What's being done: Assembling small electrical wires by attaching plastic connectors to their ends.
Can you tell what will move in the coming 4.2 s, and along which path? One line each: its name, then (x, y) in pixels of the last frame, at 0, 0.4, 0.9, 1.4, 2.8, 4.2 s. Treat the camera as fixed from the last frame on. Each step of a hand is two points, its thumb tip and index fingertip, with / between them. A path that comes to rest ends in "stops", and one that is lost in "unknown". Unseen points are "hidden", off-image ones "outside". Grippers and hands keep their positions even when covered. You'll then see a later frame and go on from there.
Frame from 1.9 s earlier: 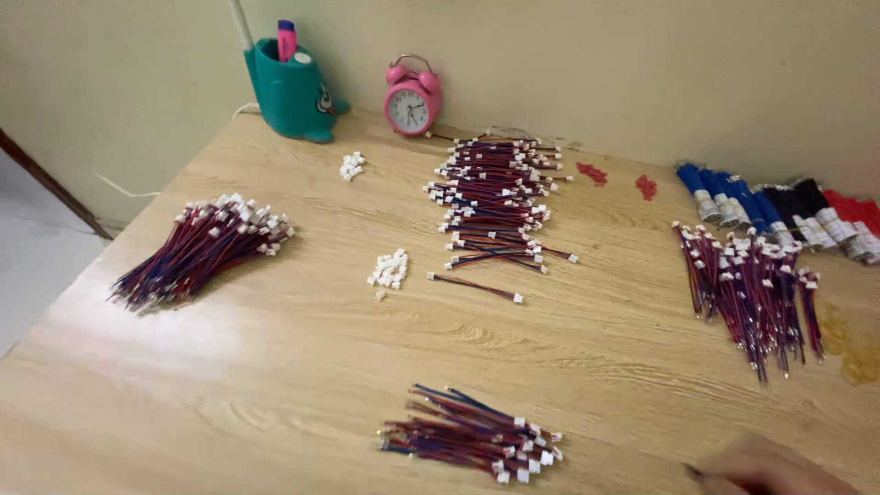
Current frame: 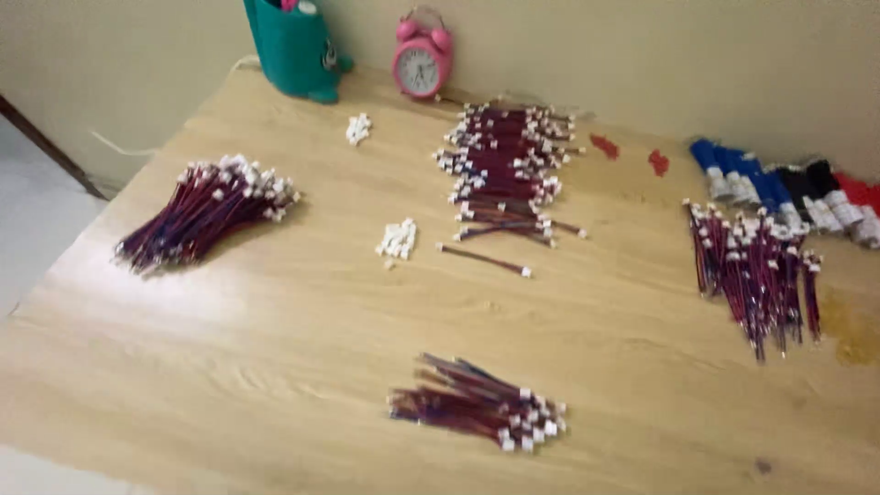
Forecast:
red and blue wire pair: hidden (556, 314) (509, 243) (512, 243) (506, 252) (504, 257)
small white plastic connector: hidden hidden (494, 232) (495, 235) (489, 246) (492, 253)
left hand: (301, 462)/(317, 444) (408, 270)/(417, 255) (488, 228)/(493, 213) (485, 232)/(490, 222) (480, 243)/(486, 234) (487, 251)/(494, 239)
right hand: (685, 454)/(723, 488) (561, 321)/(575, 337) (517, 246)/(514, 246) (517, 246)/(514, 247) (511, 257)/(511, 258) (515, 256)/(518, 259)

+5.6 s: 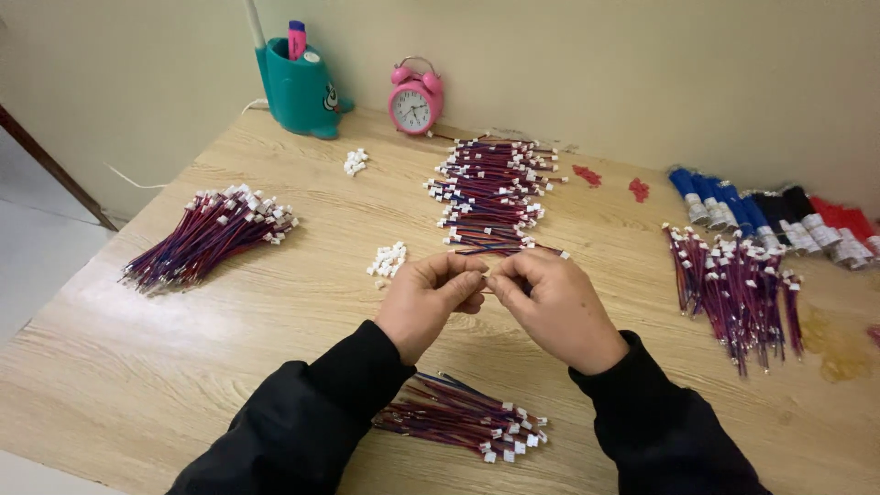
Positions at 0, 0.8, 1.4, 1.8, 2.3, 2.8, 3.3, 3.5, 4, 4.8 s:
small bunch of red and blue wires with white connectors: (459, 417) (459, 417) (459, 417) (459, 417) (459, 417) (459, 417) (459, 417) (459, 417) (463, 424) (477, 416)
red and blue wire pair: hidden hidden hidden hidden hidden hidden hidden hidden (505, 386) (531, 333)
left hand: (478, 277)/(482, 266) (463, 260)/(472, 256) (464, 265)/(472, 258) (465, 265)/(473, 258) (468, 267)/(475, 262) (475, 262)/(480, 257) (457, 284)/(465, 253) (474, 363)/(482, 346) (499, 393)/(501, 375) (516, 340)/(525, 335)
right hand: (495, 277)/(493, 281) (507, 288)/(507, 285) (495, 276)/(494, 272) (494, 272)/(497, 270) (491, 268)/(496, 272) (494, 264)/(497, 266) (518, 391)/(518, 383) (507, 422)/(515, 406) (513, 389)/(512, 388) (538, 343)/(543, 330)

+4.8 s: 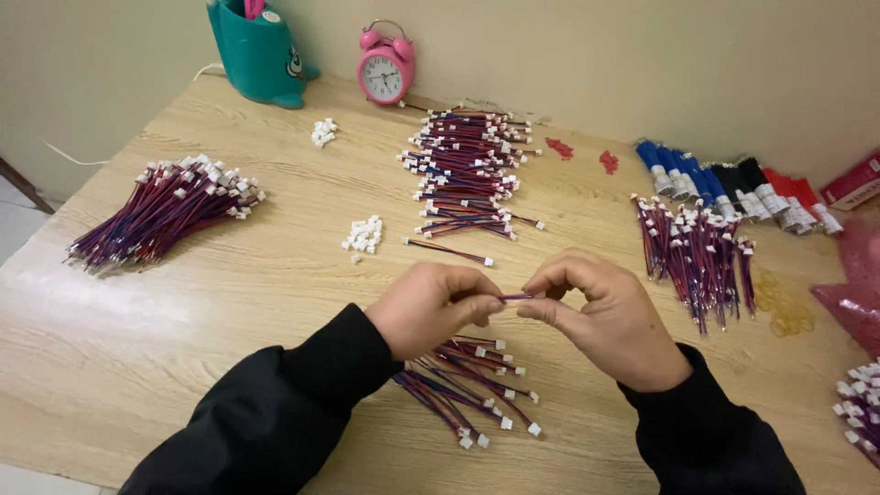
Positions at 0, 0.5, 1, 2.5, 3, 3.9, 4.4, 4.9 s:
red and blue wire pair: (513, 297) (484, 270) (461, 249) (460, 276) (449, 273) (467, 270) (468, 275) (465, 267)
small white plastic connector: hidden hidden hidden hidden hidden (434, 248) (457, 271) (447, 263)
left hand: (498, 305)/(506, 301) (443, 273)/(452, 271) (448, 256)/(447, 247) (450, 271)/(451, 273) (327, 241)/(328, 225) (441, 263)/(437, 240) (455, 276)/(454, 262) (441, 265)/(446, 253)
right hand: (521, 306)/(526, 294) (519, 274)/(524, 237) (477, 247)/(476, 258) (465, 279)/(467, 290) (457, 274)/(458, 279) (474, 268)/(469, 274) (474, 272)/(470, 275) (477, 265)/(469, 267)

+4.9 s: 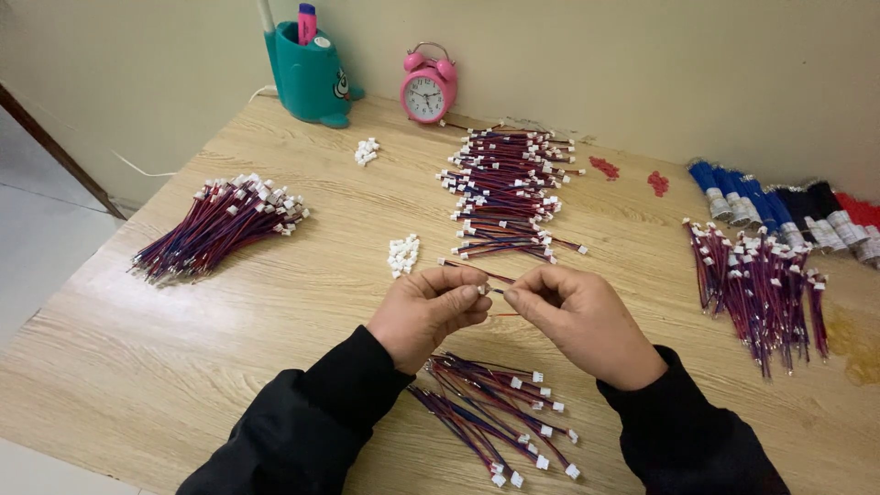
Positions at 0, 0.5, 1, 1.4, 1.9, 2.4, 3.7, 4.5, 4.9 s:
red and blue wire pair: (502, 296) (501, 298) (500, 298) (500, 298) (498, 297) (496, 301) (505, 323) (503, 318) (515, 297)
small white plastic connector: (483, 289) (485, 291) (486, 294) (485, 293) (482, 291) (482, 293) (497, 312) hidden hidden
left hand: (477, 291)/(482, 279) (476, 294)/(482, 283) (477, 297)/(483, 283) (475, 293)/(480, 278) (473, 294)/(479, 277) (478, 297)/(480, 276) (493, 320)/(492, 300) (490, 315)/(492, 299) (503, 295)/(504, 282)
right hand: (514, 295)/(506, 296) (512, 302)/(509, 303) (511, 298)/(508, 298) (513, 300)/(510, 301) (510, 299)/(507, 300) (507, 304)/(508, 307) (514, 328)/(510, 326) (515, 321)/(513, 323) (523, 294)/(519, 296)

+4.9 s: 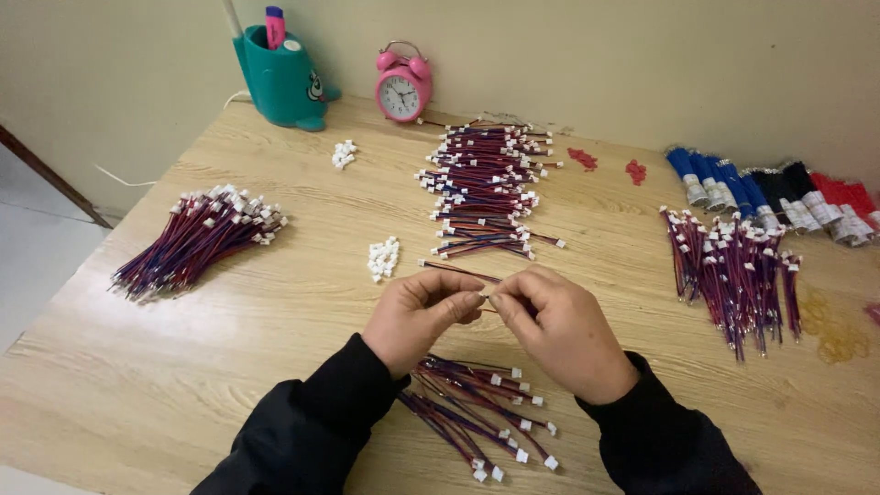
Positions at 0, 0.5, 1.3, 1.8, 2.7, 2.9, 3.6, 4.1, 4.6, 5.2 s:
left hand: (479, 297)/(481, 284) (474, 289)/(474, 276) (472, 298)/(474, 287) (469, 294)/(473, 281) (468, 292)/(470, 293) (471, 293)/(471, 292) (470, 294)/(468, 289) (466, 294)/(467, 291) (458, 287)/(468, 283) (461, 293)/(469, 285)
right hand: (496, 297)/(492, 300) (490, 289)/(484, 292) (488, 294)/(486, 299) (485, 293)/(483, 297) (488, 287)/(483, 292) (487, 290)/(484, 293) (486, 294)/(482, 302) (479, 302)/(475, 301) (484, 293)/(481, 296) (486, 296)/(485, 299)

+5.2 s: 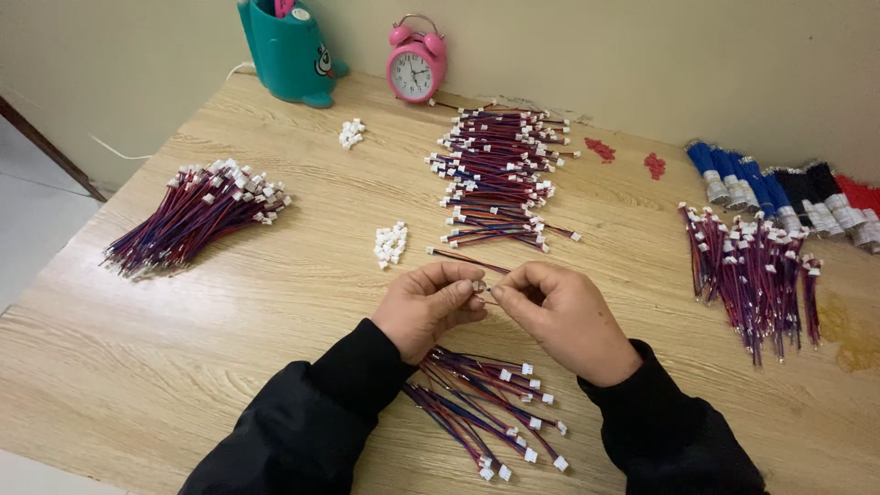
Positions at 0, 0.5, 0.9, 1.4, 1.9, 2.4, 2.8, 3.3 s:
left hand: (471, 285)/(479, 276) (473, 286)/(479, 270) (480, 294)/(480, 266) (484, 297)/(480, 271) (469, 278)/(467, 259) (459, 279)/(465, 271) (466, 280)/(473, 272) (466, 280)/(475, 273)
right hand: (500, 289)/(499, 292) (501, 291)/(500, 295) (498, 297)/(502, 298) (493, 295)/(494, 298) (490, 301)/(488, 287) (490, 308)/(485, 302) (500, 295)/(501, 298) (497, 292)/(499, 297)

